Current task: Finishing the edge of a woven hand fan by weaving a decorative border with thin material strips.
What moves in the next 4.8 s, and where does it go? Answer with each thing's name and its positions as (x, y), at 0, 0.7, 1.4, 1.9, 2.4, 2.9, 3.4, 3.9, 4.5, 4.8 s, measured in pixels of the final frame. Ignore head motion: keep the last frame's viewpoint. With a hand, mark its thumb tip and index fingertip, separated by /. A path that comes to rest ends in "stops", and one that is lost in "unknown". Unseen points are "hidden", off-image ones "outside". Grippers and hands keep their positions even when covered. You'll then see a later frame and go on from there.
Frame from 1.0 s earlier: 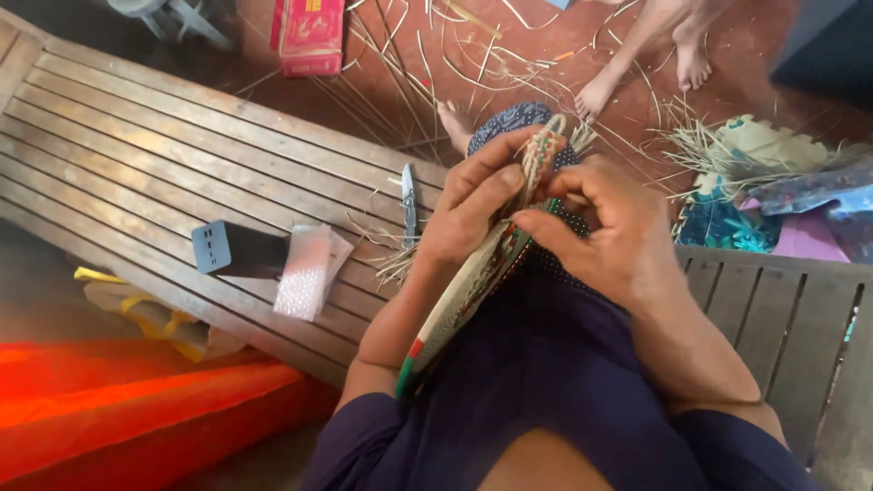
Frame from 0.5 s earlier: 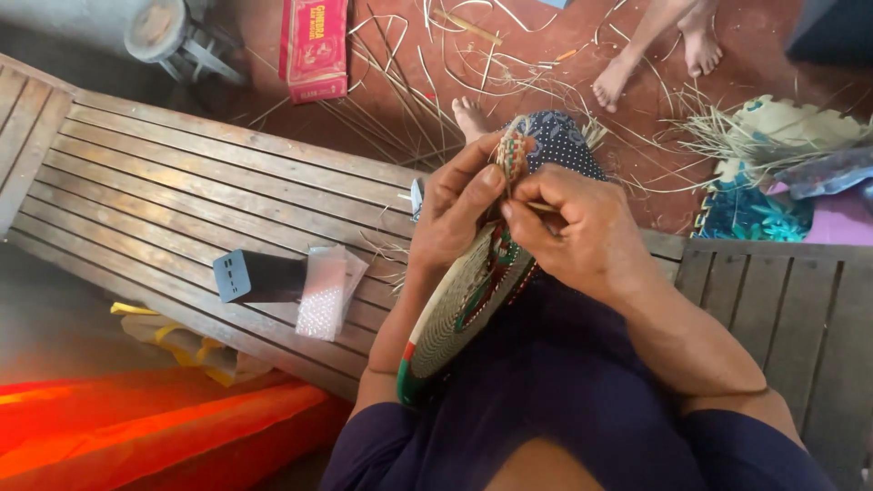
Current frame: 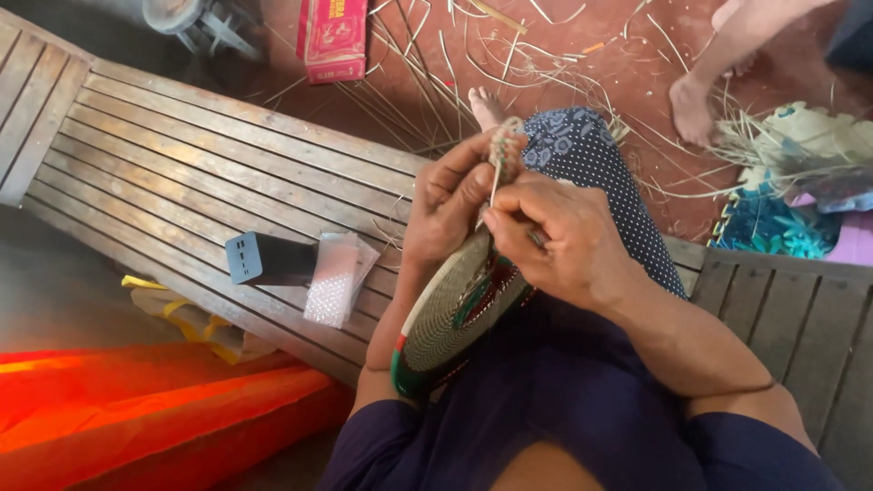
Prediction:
round woven hand fan: (471, 291) (462, 262) (491, 250) (498, 247) (505, 250) (509, 249) stops
thin pale weaving strip: (494, 188) (460, 181) (502, 167) (509, 168) (516, 173) (545, 172) (544, 171) (547, 166) (538, 165) (539, 162)
left hand: (492, 167)/(516, 130) (476, 168)/(497, 117) (519, 155)/(529, 101) (535, 154)/(551, 104) (553, 163)/(570, 114) (567, 166)/(578, 118) (561, 160)/(577, 112) (559, 161)/(571, 111) (552, 161)/(569, 113) (563, 158)/(578, 109)
right hand: (489, 208)/(495, 220) (543, 166)/(533, 149) (564, 146)/(551, 127) (581, 143)/(569, 131) (591, 152)/(583, 139) (602, 145)/(591, 141) (610, 142)/(597, 133) (611, 133)/(594, 132) (592, 146)/(593, 130) (604, 139)/(594, 132)

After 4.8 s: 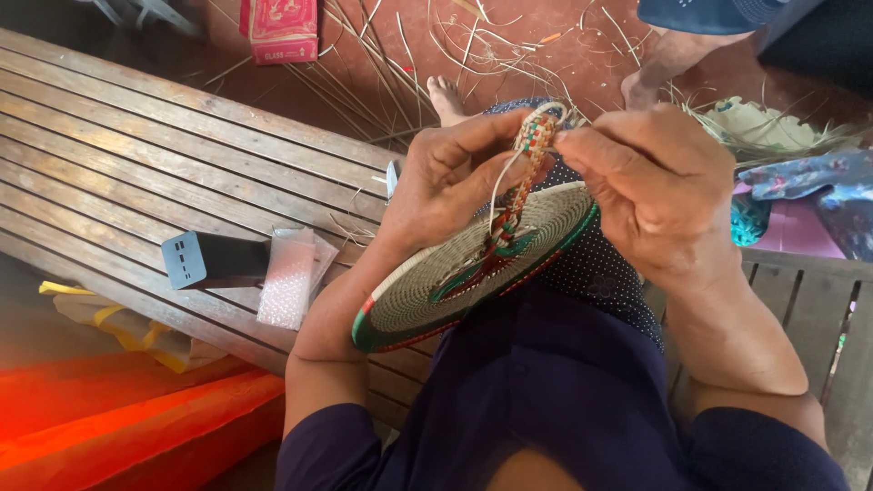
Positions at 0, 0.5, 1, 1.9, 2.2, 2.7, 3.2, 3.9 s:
thin pale weaving strip: (505, 169) (506, 168) (511, 169) (519, 167) (518, 168) (547, 156) (540, 158) (549, 164)
left hand: (530, 164)/(545, 112) (526, 158)/(540, 110) (534, 164)/(548, 110) (534, 160)/(542, 113) (536, 163)/(542, 116) (541, 184)/(542, 176) (545, 163)/(525, 176) (544, 157)/(537, 153)
right hand: (572, 146)/(561, 138) (578, 136)/(559, 131) (571, 142)/(568, 130) (555, 145)/(563, 134) (559, 143)/(567, 135) (562, 138)/(573, 137) (558, 130)/(546, 133) (572, 150)/(559, 150)

